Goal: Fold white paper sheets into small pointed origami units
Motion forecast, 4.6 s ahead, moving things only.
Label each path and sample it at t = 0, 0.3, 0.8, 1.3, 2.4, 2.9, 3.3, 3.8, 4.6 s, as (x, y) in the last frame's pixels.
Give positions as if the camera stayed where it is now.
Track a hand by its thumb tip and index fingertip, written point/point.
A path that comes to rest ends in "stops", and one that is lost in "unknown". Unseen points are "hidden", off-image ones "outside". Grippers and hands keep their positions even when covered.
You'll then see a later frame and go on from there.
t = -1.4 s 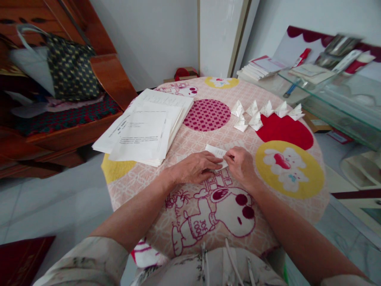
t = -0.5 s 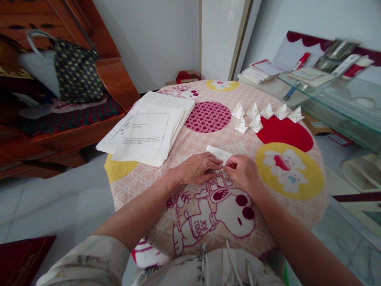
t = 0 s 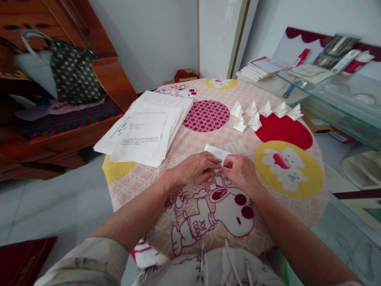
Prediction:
right hand: (225, 167)/(225, 169) (236, 162)/(236, 165) (230, 163)/(222, 164) (230, 162)/(223, 163) (247, 155)/(240, 155) (246, 156)/(240, 155) (245, 156)/(240, 156) (246, 155)/(241, 152) (229, 156)/(228, 157)

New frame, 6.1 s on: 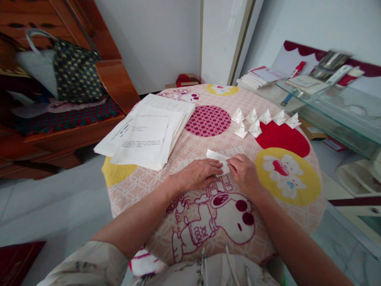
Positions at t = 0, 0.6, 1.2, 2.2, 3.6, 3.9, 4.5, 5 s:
folded white paper: (220, 160) (218, 158) (220, 157) (217, 162) (225, 163) (226, 161) (222, 146) (222, 154)
left hand: (217, 180)/(224, 176) (217, 179)/(223, 180) (215, 167)/(225, 163) (207, 166)/(208, 167) (216, 177)/(221, 162) (220, 174)/(220, 165) (218, 148)/(220, 150) (227, 157)/(224, 153)
right hand: (230, 164)/(226, 168) (227, 166)/(223, 171) (224, 169)/(218, 169) (224, 171)/(218, 172) (247, 162)/(241, 163) (247, 161)/(241, 158) (223, 146)/(221, 147) (227, 147)/(228, 149)

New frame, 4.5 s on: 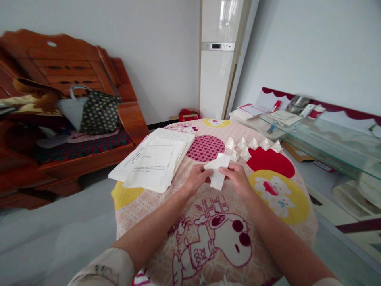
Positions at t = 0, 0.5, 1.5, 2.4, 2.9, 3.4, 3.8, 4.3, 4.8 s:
folded white paper: (218, 169) (218, 177) (211, 182) (213, 179) stops
left hand: (214, 172)/(217, 173) (222, 179)/(220, 176) (196, 182)/(193, 184) (207, 189)/(210, 189) (202, 181)/(201, 184) (201, 181)/(199, 183) (201, 182)/(198, 183) (201, 181)/(198, 183) (200, 180)/(208, 177)
right hand: (218, 170)/(217, 170) (222, 170)/(223, 172) (225, 182)/(229, 187) (218, 188)/(218, 191) (223, 181)/(223, 185) stops

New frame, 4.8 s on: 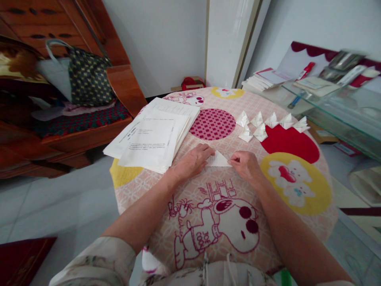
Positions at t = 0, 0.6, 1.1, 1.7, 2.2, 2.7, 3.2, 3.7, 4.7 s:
folded white paper: (219, 160) (222, 160) (219, 157) (222, 160) (218, 157) (215, 160) (214, 159) (225, 159) (221, 177)
left hand: (204, 161)/(213, 158) (212, 168)/(224, 166) (211, 167)/(220, 169) (213, 167)/(219, 170) (214, 163)/(216, 160) (202, 163)/(210, 157) (203, 154)/(208, 152) (215, 162)/(212, 146) (220, 160)/(215, 170)
right hand: (229, 161)/(231, 165) (236, 158)/(233, 159) (224, 164)/(222, 165) (244, 164)/(242, 165) (222, 162)/(221, 164) (222, 163)/(221, 164) (220, 159)/(220, 152) (229, 162)/(229, 158) (225, 171)/(224, 172)

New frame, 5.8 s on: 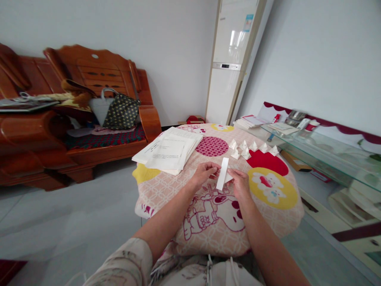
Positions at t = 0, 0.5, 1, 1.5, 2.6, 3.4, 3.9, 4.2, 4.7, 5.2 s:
folded white paper: (224, 175) (223, 174) (220, 167) (219, 173) (220, 178) (221, 179) (221, 179) (221, 176) stops
left hand: (220, 169)/(220, 170) (221, 170)/(219, 168) (220, 167)/(216, 170) (217, 170)/(217, 173) (223, 176)/(222, 173) (220, 177)/(220, 177) (221, 170)/(222, 172) (222, 172)/(220, 175) (221, 172)/(218, 175) (221, 169)/(216, 177)
right hand: (227, 169)/(226, 174) (227, 169)/(226, 173) (223, 172)/(220, 172) (224, 171)/(219, 167) (224, 175)/(224, 175) (223, 175)/(226, 182) (224, 176)/(227, 182) (223, 175)/(223, 178) stops

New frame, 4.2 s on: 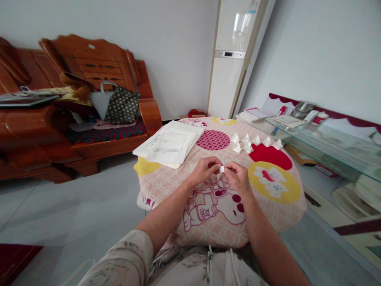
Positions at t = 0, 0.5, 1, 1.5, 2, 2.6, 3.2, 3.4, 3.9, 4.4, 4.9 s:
left hand: (223, 166)/(221, 169) (221, 166)/(219, 169) (221, 163)/(216, 170) (219, 168)/(215, 171) (209, 157)/(206, 160) (224, 172)/(221, 165) (224, 171)/(222, 166) (223, 170)/(222, 165) (222, 169)/(220, 167) stops
right hand: (223, 169)/(223, 172) (223, 168)/(223, 173) (223, 170)/(223, 174) (239, 166)/(239, 166) (231, 167)/(231, 164) (223, 168)/(223, 166) (227, 168)/(226, 167) (227, 168)/(227, 167) (223, 167)/(224, 167) (222, 167)/(224, 169) (223, 168)/(225, 172)

